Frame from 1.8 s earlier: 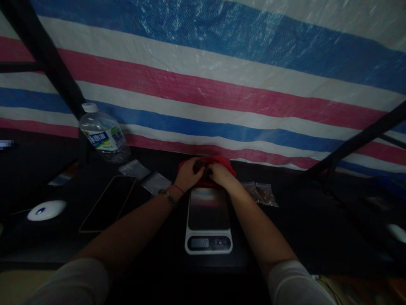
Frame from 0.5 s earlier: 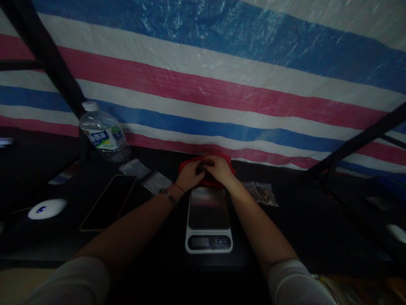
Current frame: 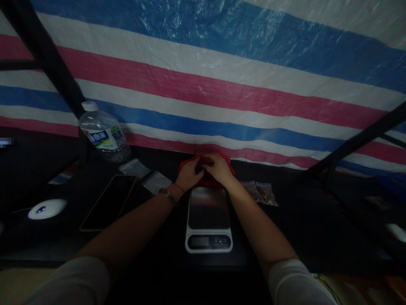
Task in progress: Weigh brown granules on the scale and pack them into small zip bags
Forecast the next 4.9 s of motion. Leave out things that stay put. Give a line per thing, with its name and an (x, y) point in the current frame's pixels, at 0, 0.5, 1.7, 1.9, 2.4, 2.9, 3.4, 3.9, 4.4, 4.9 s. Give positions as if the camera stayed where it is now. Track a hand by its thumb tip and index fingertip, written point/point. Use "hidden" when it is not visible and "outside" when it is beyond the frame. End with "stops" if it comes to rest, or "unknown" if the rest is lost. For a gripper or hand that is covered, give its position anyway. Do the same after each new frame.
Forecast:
left hand: (204, 170)/(205, 159) (201, 167)/(200, 155) (197, 169)/(204, 158) (196, 169)/(203, 158) (196, 169)/(202, 156) (197, 171)/(203, 155) (198, 171)/(204, 155) (197, 169)/(202, 152) (196, 168)/(200, 151) (195, 157)/(205, 152)

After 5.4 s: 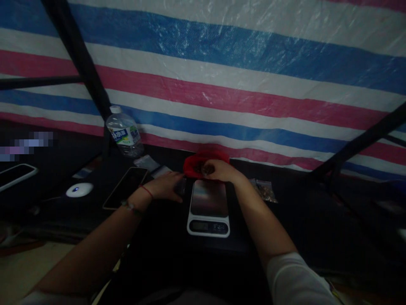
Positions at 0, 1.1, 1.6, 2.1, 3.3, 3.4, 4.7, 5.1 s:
small clear plastic cup: (208, 169) (206, 191) (206, 191) (206, 191) (206, 191) (206, 191) (209, 170) (207, 168)
small clear zip bag: (180, 186) (200, 167) (203, 163) (191, 167) (191, 168) (192, 167) (195, 170) (195, 170)
left hand: (180, 200)/(187, 179) (206, 177)/(208, 152) (205, 171)/(208, 156) (198, 175)/(195, 160) (199, 176)/(196, 163) (199, 177)/(196, 161) (201, 179)/(200, 165) (201, 178)/(200, 163)
right hand: (208, 178)/(204, 172) (200, 168)/(196, 173) (204, 163)/(202, 164) (210, 172)/(206, 170) (216, 194)/(205, 179) (214, 198)/(202, 184) (209, 175)/(203, 170) (204, 174)/(203, 166)

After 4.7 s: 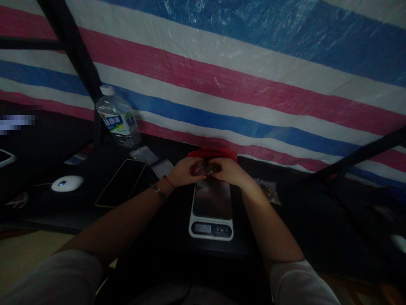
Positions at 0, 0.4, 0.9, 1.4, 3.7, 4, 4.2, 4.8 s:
small clear plastic cup: (214, 168) (212, 165) (206, 166) (205, 167) (210, 163) (207, 164) (208, 164) (208, 157)
small clear zip bag: (199, 168) (199, 167) (199, 168) (199, 170) (215, 191) (208, 184) (198, 165) (203, 161)
left hand: (205, 178)/(204, 161) (205, 176)/(204, 160) (206, 177)/(206, 161) (208, 180)/(206, 164) (218, 203)/(217, 189) (210, 186)/(212, 180) (202, 167)/(204, 160) (206, 162)/(206, 159)
right hand: (214, 174)/(208, 168) (209, 173)/(208, 163) (206, 171)/(204, 163) (206, 168)/(199, 161) (208, 164)/(204, 162) (208, 168)/(204, 162) (208, 166)/(204, 165) (208, 158)/(204, 155)

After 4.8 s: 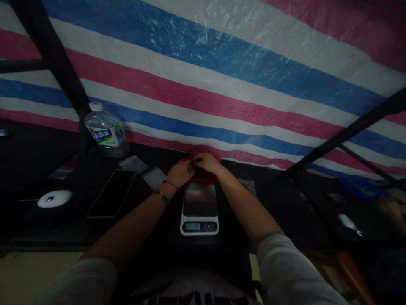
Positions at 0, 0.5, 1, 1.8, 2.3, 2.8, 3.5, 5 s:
small clear plastic cup: (195, 164) (197, 161) (198, 169) (197, 163) (202, 168) (201, 169) (203, 170) (201, 196)
left hand: (194, 168)/(194, 166) (197, 167)/(196, 165) (193, 168)/(193, 162) (192, 172)/(191, 164) (193, 171)/(191, 163) (193, 174)/(193, 166) (194, 175)/(194, 167) (194, 179)/(195, 163)
right hand: (195, 164)/(191, 162) (197, 162)/(193, 160) (198, 170)/(196, 169) (197, 161)/(193, 163) (201, 171)/(200, 171) (201, 170)/(198, 169) (206, 169)/(201, 167) (201, 172)/(194, 173)

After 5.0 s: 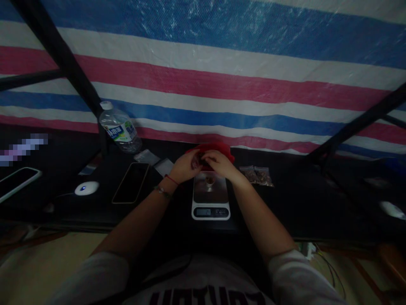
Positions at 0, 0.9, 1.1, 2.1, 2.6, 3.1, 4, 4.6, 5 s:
small clear plastic cup: (209, 183) (209, 183) (210, 181) (199, 162) (215, 167) (212, 181) stops
small clear zip bag: (196, 161) (193, 160) (193, 162) (194, 164) (191, 163) (191, 165) (194, 158) (198, 152) (193, 156)
left hand: (201, 166)/(201, 151) (201, 167)/(199, 154) (200, 168)/(198, 157) (201, 170)/(200, 161) (199, 167)/(198, 159) (188, 163)/(198, 160) (198, 165)/(198, 158) (193, 159)/(193, 155) (194, 160)/(194, 153)
right hand: (207, 159)/(200, 161) (208, 156)/(202, 155) (209, 187)/(207, 166) (198, 166)/(193, 157) (213, 174)/(208, 161) (197, 167)/(191, 161) (199, 153)/(199, 156) (203, 147)/(202, 150) (194, 159)/(194, 153)

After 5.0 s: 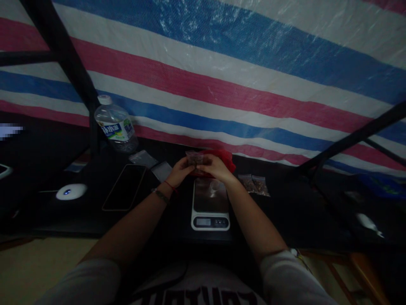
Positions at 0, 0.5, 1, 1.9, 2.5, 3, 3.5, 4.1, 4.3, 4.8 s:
small clear zip bag: (196, 162) (195, 164) (195, 165) (229, 190) (242, 211) (247, 215) (254, 184) (246, 183) stops
small clear zip bag: (161, 171) (161, 171) (161, 171) (161, 171) (161, 171) (161, 171) (161, 171) (161, 171) (166, 174) (173, 165)
left hand: (197, 167)/(197, 159) (198, 167)/(197, 161) (189, 158)/(188, 157) (222, 183)/(220, 181) (235, 199)/(236, 202) (218, 196)/(214, 198) (172, 184)/(170, 182) (180, 181)/(176, 185) (174, 180)/(172, 183) (180, 169)/(179, 169)
right hand: (198, 166)/(197, 159) (201, 159)/(199, 159) (200, 158)/(200, 159) (230, 184)/(230, 186) (237, 198)/(237, 202) (252, 204)/(253, 207) (258, 173)/(254, 171) (236, 191)/(236, 179) (235, 184)/(235, 172) (206, 176)/(199, 169)

